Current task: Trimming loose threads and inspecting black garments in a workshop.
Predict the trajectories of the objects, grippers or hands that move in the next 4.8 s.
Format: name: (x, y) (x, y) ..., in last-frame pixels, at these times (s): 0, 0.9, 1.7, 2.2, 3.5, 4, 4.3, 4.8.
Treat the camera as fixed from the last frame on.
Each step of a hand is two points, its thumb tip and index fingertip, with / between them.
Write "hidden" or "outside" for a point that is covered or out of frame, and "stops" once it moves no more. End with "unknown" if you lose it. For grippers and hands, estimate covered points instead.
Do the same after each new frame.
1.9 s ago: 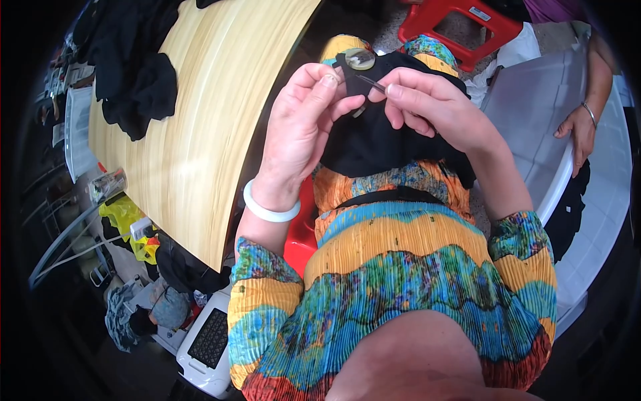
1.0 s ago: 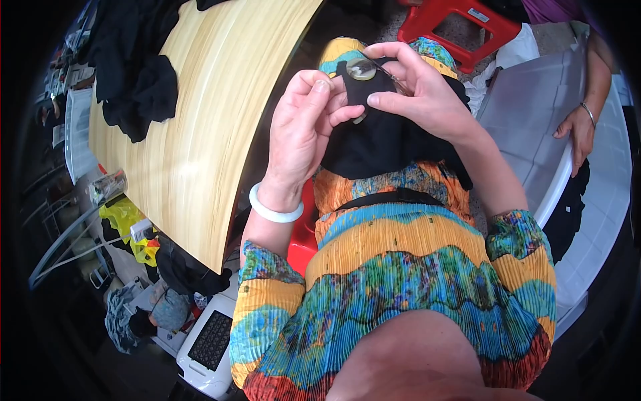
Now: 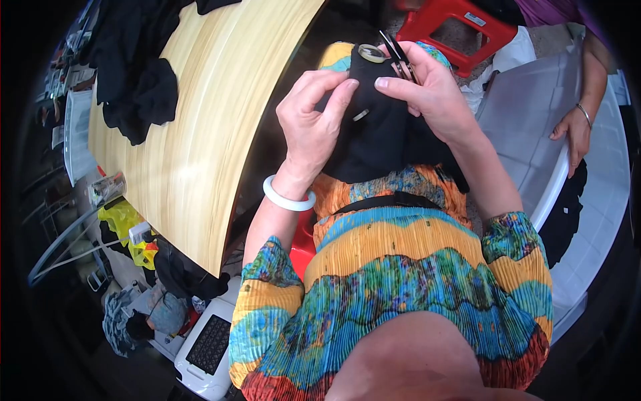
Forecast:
black buttoned cardigan: (386, 125) (390, 123) (386, 122) (380, 127) (371, 144) (367, 144) (371, 140) (381, 123)
small metal thread snips: (400, 58) (421, 39) (414, 44) (416, 51) (393, 102) (386, 101) (386, 86) (405, 52)
left hand: (352, 88)/(345, 73) (364, 105)/(359, 86) (316, 133)/(337, 104) (317, 132)/(335, 114) (323, 160)/(322, 131) (304, 124)/(331, 111) (317, 101)/(339, 96) (347, 151)/(337, 112)
right hand: (381, 79)/(378, 54) (397, 63)/(394, 36) (393, 65)/(391, 38) (397, 63)/(396, 37) (375, 129)/(358, 88) (371, 134)/(354, 81) (366, 118)/(357, 65) (391, 73)/(371, 49)

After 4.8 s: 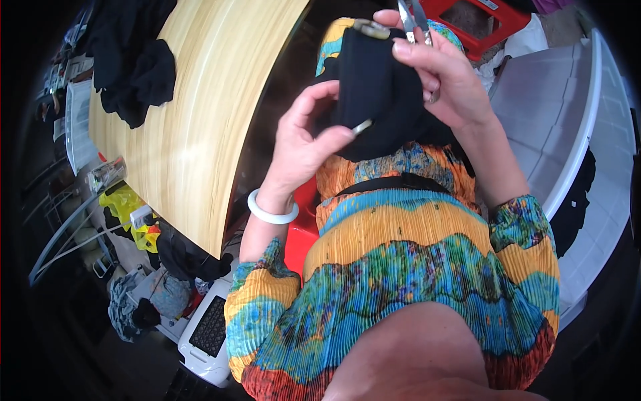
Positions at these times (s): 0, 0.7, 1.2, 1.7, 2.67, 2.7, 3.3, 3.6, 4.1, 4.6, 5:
black buttoned cardigan: (389, 100) (379, 102) (387, 115) stops
small metal thread snips: (416, 25) (413, 20) (378, 65) (385, 46) (387, 45) (386, 45) (386, 51) (389, 52) (390, 75) (375, 87) (388, 77)
left hand: (353, 129)/(342, 88) (308, 108)/(330, 81) (321, 92)/(338, 91) (349, 114)/(331, 95) (325, 114)/(318, 105) (327, 115)/(316, 105) (341, 111)/(338, 106) (338, 103)/(335, 104) (328, 96)/(331, 98) (333, 103)/(334, 106) (319, 98)/(326, 96)
right hand: (401, 47)/(379, 22) (397, 39)/(388, 20) (364, 92)/(337, 49) (372, 71)/(349, 47) (374, 74)/(353, 50) (374, 74)/(353, 51) (372, 78)/(352, 54) (370, 75)/(357, 48) (391, 92)/(390, 61) (381, 102)/(381, 78) (386, 93)/(386, 68)

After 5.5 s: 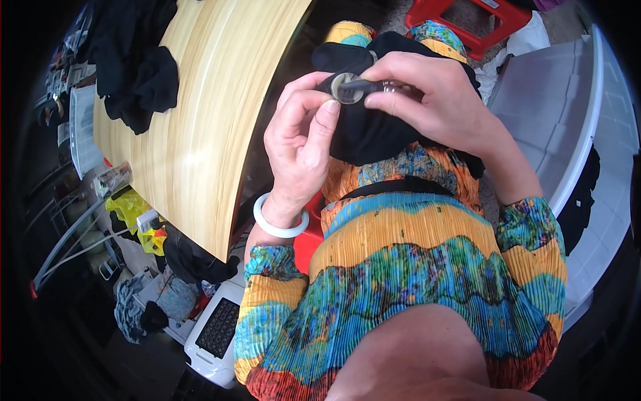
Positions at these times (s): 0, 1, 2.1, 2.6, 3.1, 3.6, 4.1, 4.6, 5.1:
black buttoned cardigan: (389, 122) (390, 119) (385, 110) (384, 94) (386, 109) (388, 117) (387, 121) (382, 114) (381, 121)
small metal thread snips: (375, 86) (365, 89) (394, 35) (422, 10) (421, 36) (369, 63) (370, 58) (385, 54) (364, 84)
left hand: (333, 103)/(335, 106) (353, 99)/(353, 102) (313, 83)/(301, 72) (303, 125)/(331, 90) (315, 113)/(339, 91) (324, 107)/(334, 86) (337, 100)/(336, 95) (321, 78)/(330, 80) (333, 76)/(339, 80)
right hand: (376, 103)/(375, 80) (373, 99)/(374, 101) (377, 58)/(372, 25) (398, 22)/outside (400, 56)/(389, 25) (362, 89)/(337, 54) (364, 88)/(342, 57) (383, 70)/(380, 43) (378, 93)/(390, 78)

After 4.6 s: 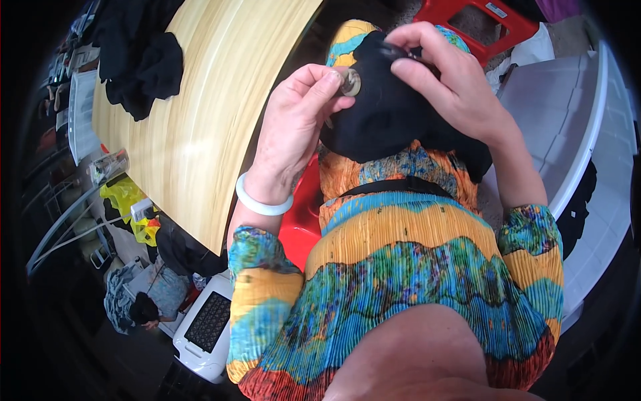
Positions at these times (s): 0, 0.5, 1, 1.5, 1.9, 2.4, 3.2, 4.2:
small metal thread snips: (401, 53) (378, 81) (384, 67) (389, 44) (386, 70) (402, 51) (372, 76) (437, 39)
left hand: (334, 71)/(343, 75) (347, 70)/(352, 75) (326, 64)/(337, 67) (305, 71)/(312, 70) (352, 85)/(345, 80) (340, 91)/(344, 94) (342, 69)/(350, 75) (330, 72)/(337, 37)
right hand: (398, 68)/(397, 42) (391, 91)/(404, 77) (387, 75)/(396, 59) (377, 70)/(362, 42) (376, 86)/(365, 62) (387, 84)/(374, 63) (389, 84)/(393, 79) (424, 63)/(407, 43)

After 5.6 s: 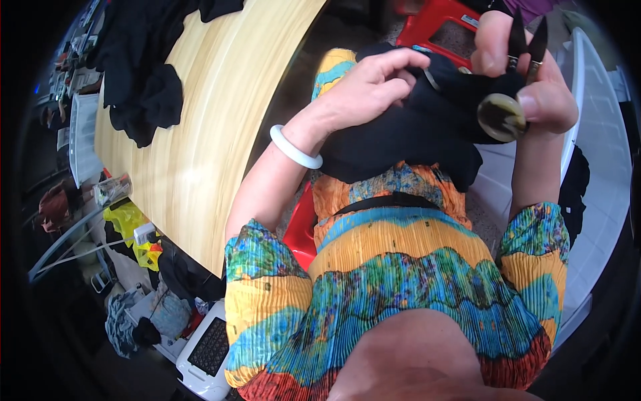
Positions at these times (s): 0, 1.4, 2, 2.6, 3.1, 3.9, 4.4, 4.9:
black buttoned cardigan: (406, 125) (379, 128) (371, 137) (369, 139) (368, 138) (373, 135) (369, 124) (386, 113)
small metal thread snips: (527, 50) (403, 65) (358, 93) (355, 99) (355, 92) (376, 61) (381, 54) (388, 44)
left hand: (409, 87)/(427, 67) (312, 144)/(330, 123) (317, 148)/(333, 131) (322, 148)/(306, 131) (314, 143)/(322, 133) (315, 186)/(327, 178) (290, 173)/(288, 157) (402, 150)/(393, 96)
right hand: (525, 107)/(491, 61) (381, 77)/(366, 58) (354, 118)/(331, 99) (340, 123)/(325, 95) (350, 124)/(330, 99) (375, 79)/(357, 66) (378, 70)/(390, 71) (372, 83)/(349, 54)

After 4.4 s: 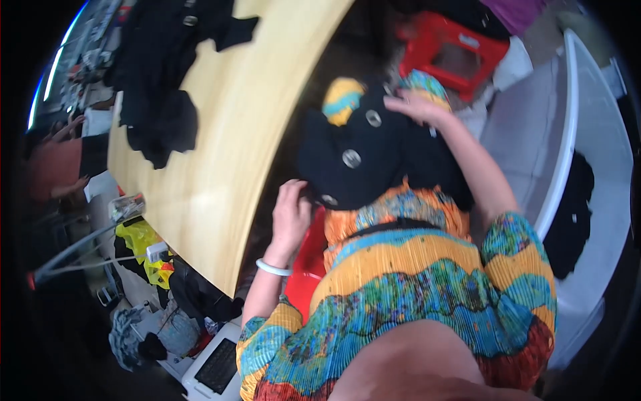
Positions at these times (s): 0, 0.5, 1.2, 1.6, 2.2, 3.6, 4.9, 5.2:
black buttoned cardigan: (379, 152) (394, 144) outside outside stops
small metal thread snips: (389, 93) (394, 86) (496, 53) (427, 55) (417, 76) (429, 77) hidden hidden
left hand: (306, 198)/(304, 183) (408, 178)/(399, 129) unknown
right hand: (386, 102)/(397, 101) (381, 123)/(361, 94) (492, 57)/(477, 49) (420, 61)/(410, 59) (419, 76)/(420, 79) (430, 75)/(430, 74) (420, 77)/(419, 75) (422, 74)/(422, 72)

